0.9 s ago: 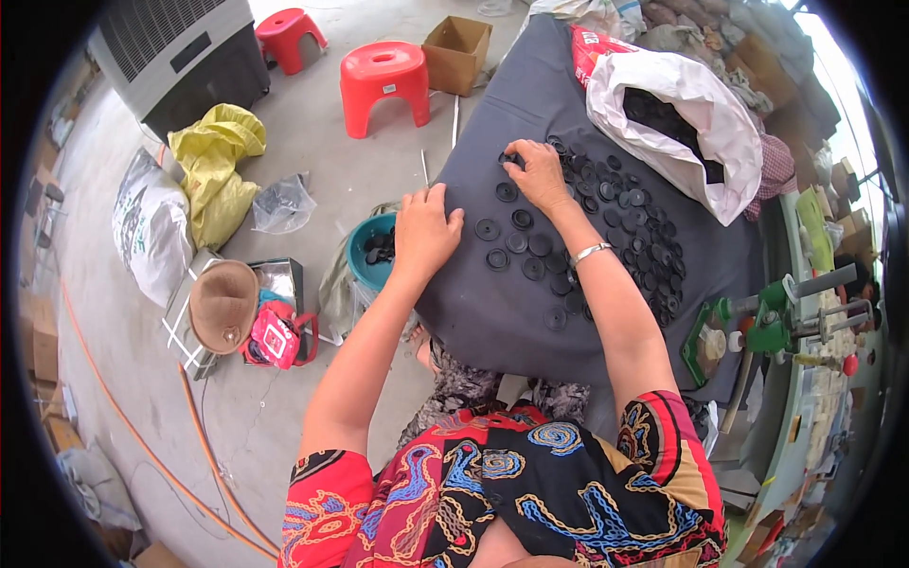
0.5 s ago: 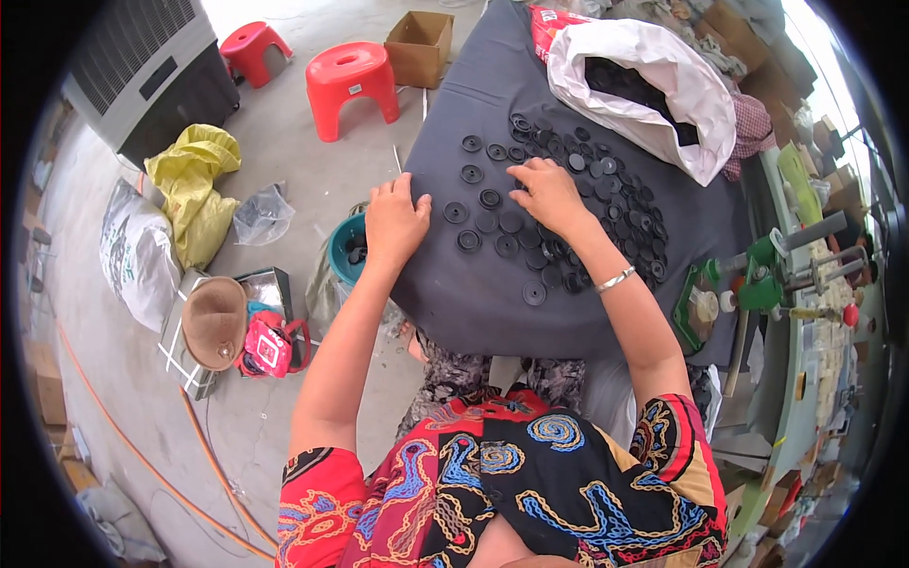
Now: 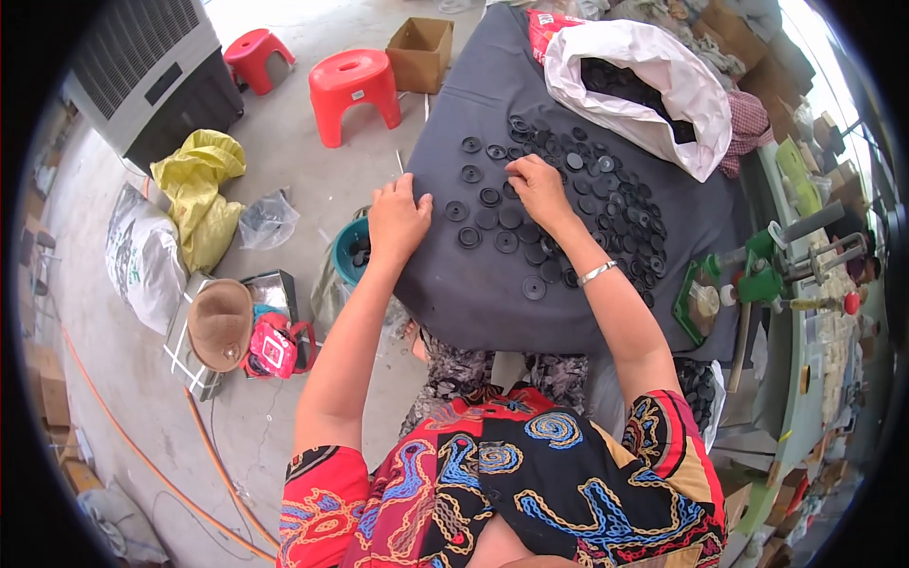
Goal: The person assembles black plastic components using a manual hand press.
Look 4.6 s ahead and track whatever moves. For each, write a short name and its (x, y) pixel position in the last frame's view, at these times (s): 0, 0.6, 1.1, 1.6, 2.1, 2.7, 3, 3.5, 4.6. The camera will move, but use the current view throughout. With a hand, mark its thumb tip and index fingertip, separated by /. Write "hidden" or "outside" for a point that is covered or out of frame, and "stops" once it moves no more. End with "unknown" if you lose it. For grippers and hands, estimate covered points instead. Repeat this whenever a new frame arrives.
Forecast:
black plastic disc: (470, 175) (470, 175) (470, 175) (470, 175) (470, 175) (453, 178) stops
black plastic disc: (489, 197) (480, 221) (469, 219) stops
right hand: (509, 180)/(507, 168) (482, 229)/(479, 219) (467, 212)/(465, 207) (510, 255)/(506, 250) (502, 224)/(504, 209) (448, 183)/(453, 166) (500, 175)/(499, 171) (507, 198)/(496, 191) (515, 180)/(521, 166)

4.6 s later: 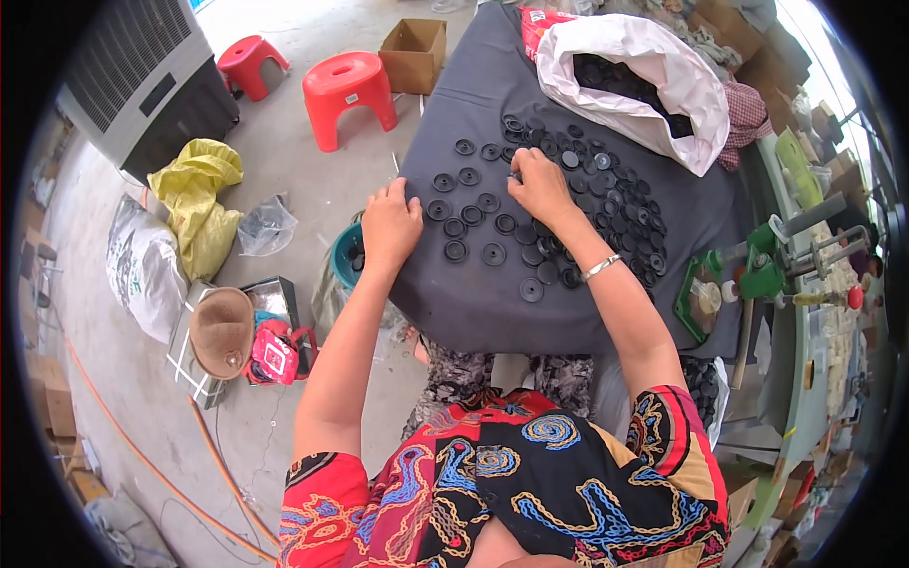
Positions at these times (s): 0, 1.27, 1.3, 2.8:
black plastic disc: (490, 152) (468, 134) stops
right hand: (510, 182)/(516, 168) (468, 137)/(472, 129) (474, 134)/(478, 127) (470, 160)/(481, 132)

